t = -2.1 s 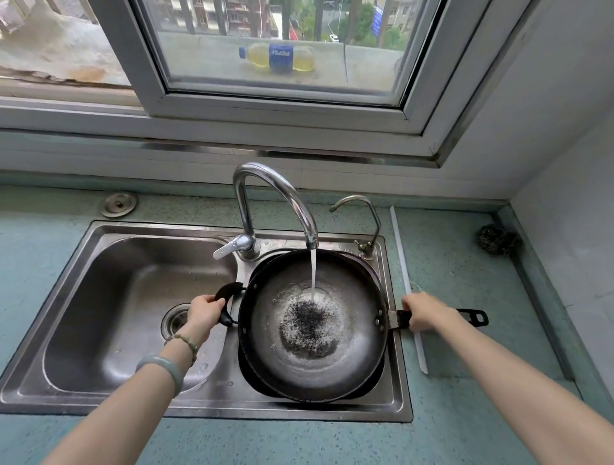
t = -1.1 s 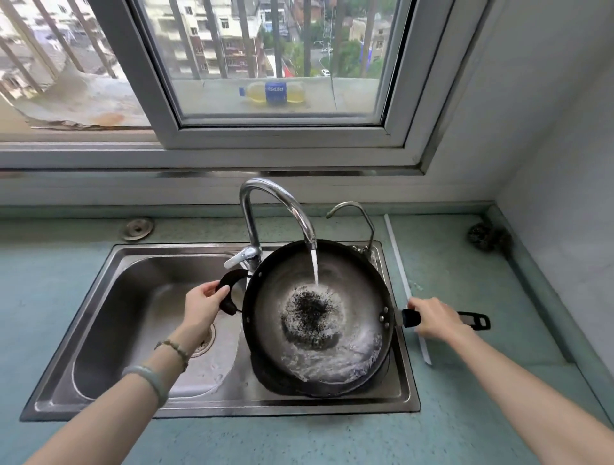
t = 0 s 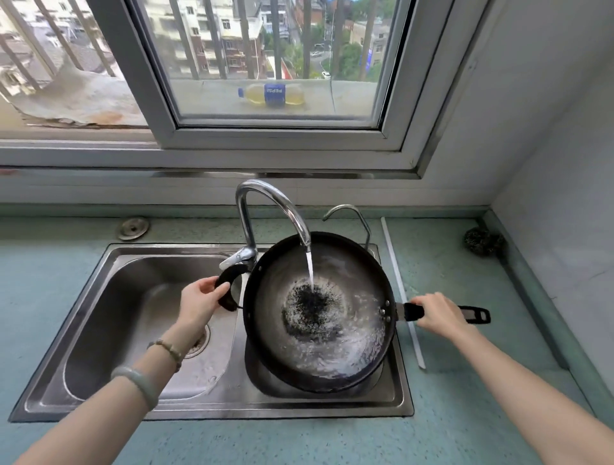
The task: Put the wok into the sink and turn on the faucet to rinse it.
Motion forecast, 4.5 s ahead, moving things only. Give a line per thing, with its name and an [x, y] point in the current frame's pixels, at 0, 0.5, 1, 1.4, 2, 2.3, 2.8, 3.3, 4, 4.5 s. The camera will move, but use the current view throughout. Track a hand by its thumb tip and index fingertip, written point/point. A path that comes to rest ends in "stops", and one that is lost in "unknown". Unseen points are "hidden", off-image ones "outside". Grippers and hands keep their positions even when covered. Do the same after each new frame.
black wok: [319, 313] [319, 328] [307, 302] [317, 326] [306, 303] [307, 322] [339, 308] [387, 309] [355, 306] [309, 315]
left hand: [228, 284]/[224, 279] [221, 316]/[218, 320] [214, 274]/[209, 267] [219, 301]/[214, 308] [209, 292]/[207, 285] [213, 286]/[211, 286] [249, 297]/[250, 301] [305, 296]/[307, 297] [271, 279]/[271, 290] [218, 293]/[216, 290]
right hand: [424, 319]/[408, 312] [426, 303]/[414, 299] [414, 314]/[396, 303] [421, 320]/[407, 310] [411, 302]/[399, 286] [409, 329]/[395, 309] [453, 282]/[442, 269] [528, 261]/[529, 258] [482, 280]/[478, 270] [412, 314]/[403, 299]

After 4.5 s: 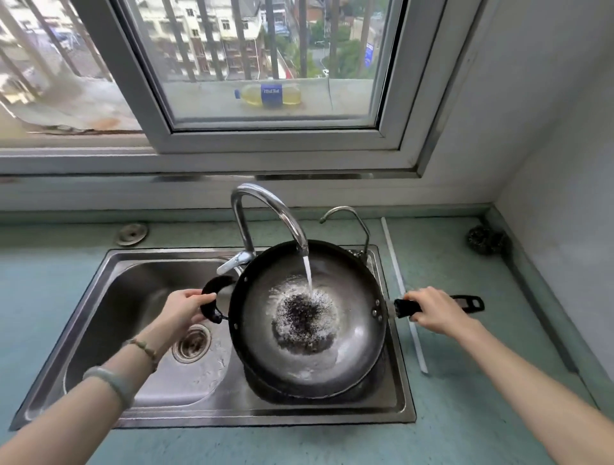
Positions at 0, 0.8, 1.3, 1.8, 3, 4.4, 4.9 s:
black wok: [308, 319] [302, 318] [312, 341] [313, 338] [313, 313] [308, 323] [307, 330]
left hand: [215, 299]/[214, 296] [208, 275]/[205, 276] [214, 308]/[214, 303] [220, 303]/[229, 322] [232, 297]/[235, 318] [219, 298]/[222, 324] [220, 308]/[218, 327]
right hand: [414, 317]/[404, 301] [409, 322]/[394, 307] [425, 324]/[421, 306] [425, 357]/[432, 352] [406, 321]/[402, 307] [399, 325]/[397, 314] [400, 332]/[397, 322]

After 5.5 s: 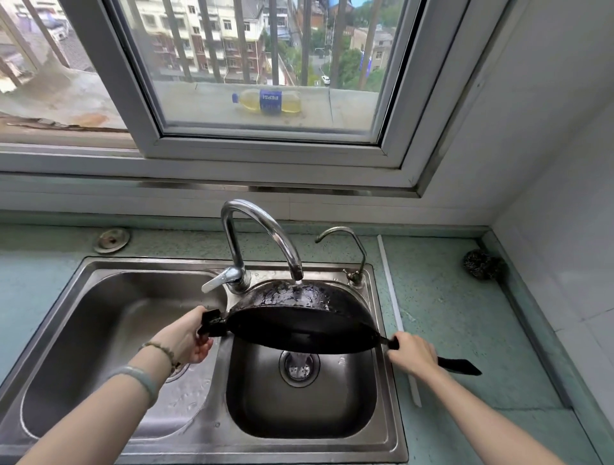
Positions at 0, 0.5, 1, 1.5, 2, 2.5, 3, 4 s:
black wok: [302, 317] [303, 314] [300, 309] [306, 342] [299, 344] [298, 333] [300, 332] [342, 339]
left hand: [217, 315]/[211, 329] [219, 309]/[213, 326] [206, 328]/[206, 342] [203, 344]/[206, 350] [196, 345]/[200, 345] [197, 337]/[205, 331] [202, 336]/[208, 333] [244, 325]/[252, 324]
right hand: [394, 352]/[393, 351] [391, 345]/[394, 345] [397, 336]/[394, 330] [408, 345]/[398, 330] [403, 347]/[391, 331] [399, 337]/[382, 317] [399, 335]/[385, 316] [462, 358]/[453, 337]

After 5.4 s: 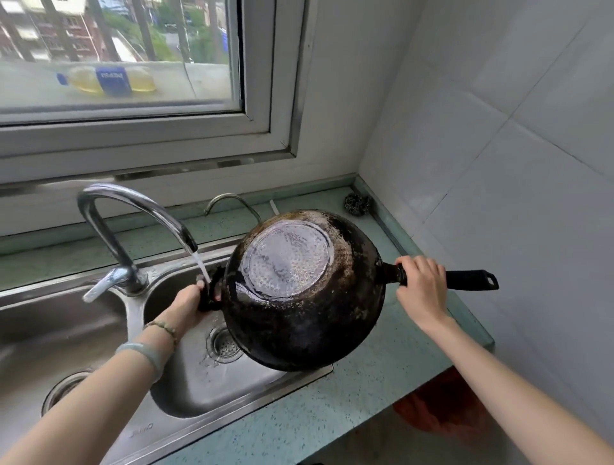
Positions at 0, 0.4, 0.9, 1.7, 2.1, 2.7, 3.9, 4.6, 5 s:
black wok: [303, 290] [256, 310] [208, 329] [185, 340] [200, 333] [208, 309] [216, 322] [219, 325] [214, 325]
left hand: [202, 285]/[212, 286] [147, 318]/[154, 325] [80, 376]/[92, 371] [54, 407]/[69, 400] [76, 377]/[76, 390] [94, 364]/[96, 386] [108, 342]/[107, 346] [115, 348]/[111, 356] [78, 295]/[77, 300]
right hand: [412, 290]/[402, 270] [356, 298]/[344, 280] [307, 288]/[293, 277] [285, 288]/[266, 277] [300, 295]/[290, 286] [305, 295]/[306, 294] [301, 293]/[297, 288] [296, 303]/[296, 287] [205, 244]/[191, 223]

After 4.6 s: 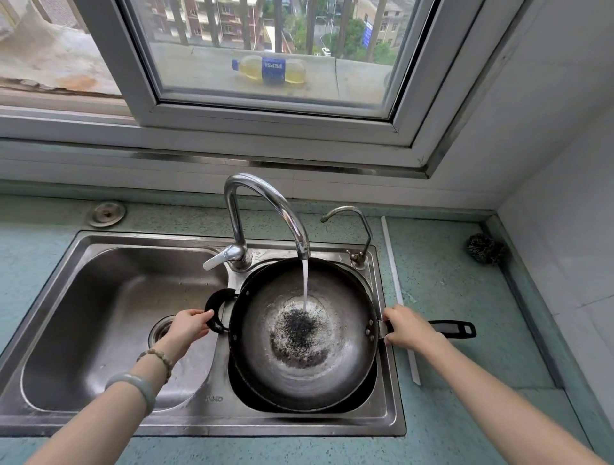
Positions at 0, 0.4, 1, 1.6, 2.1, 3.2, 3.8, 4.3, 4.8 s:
curved chrome faucet spout: [265, 188] [265, 188] [251, 192] [246, 193] [268, 177] [270, 174] [269, 158] [275, 156] [275, 156]
left hand: [213, 313]/[207, 317] [201, 260]/[198, 262] [208, 267]/[210, 261] [208, 267]/[211, 261] [210, 265]/[210, 262] [210, 271]/[210, 267] [208, 272]/[209, 268] [206, 266]/[210, 270] [218, 301]/[214, 307]
right hand: [383, 339]/[387, 321] [319, 256]/[311, 230] [270, 253]/[273, 241] [262, 259]/[268, 247] [311, 223]/[306, 212] [318, 214]/[312, 200] [325, 175]/[309, 170] [341, 191]/[332, 170] [388, 346]/[391, 313]

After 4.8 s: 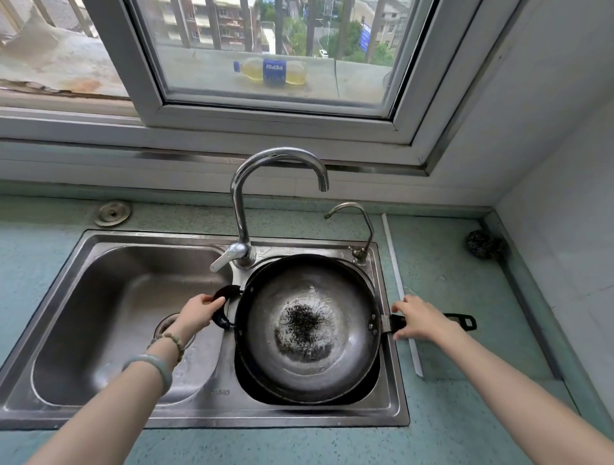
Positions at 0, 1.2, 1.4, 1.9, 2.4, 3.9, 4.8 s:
black wok: [308, 328] [322, 322] [319, 319] [309, 341] [320, 317] [324, 265] [322, 300]
left hand: [224, 298]/[219, 303] [214, 314]/[218, 320] [207, 301]/[207, 299] [204, 289]/[207, 296] [205, 298]/[209, 298] [205, 284]/[175, 277] [203, 321]/[179, 309]
right hand: [391, 339]/[394, 308] [427, 298]/[418, 278] [419, 313]/[416, 293] [407, 349]/[404, 325] [422, 319]/[419, 293] [426, 290]/[445, 282] [437, 320]/[440, 307]

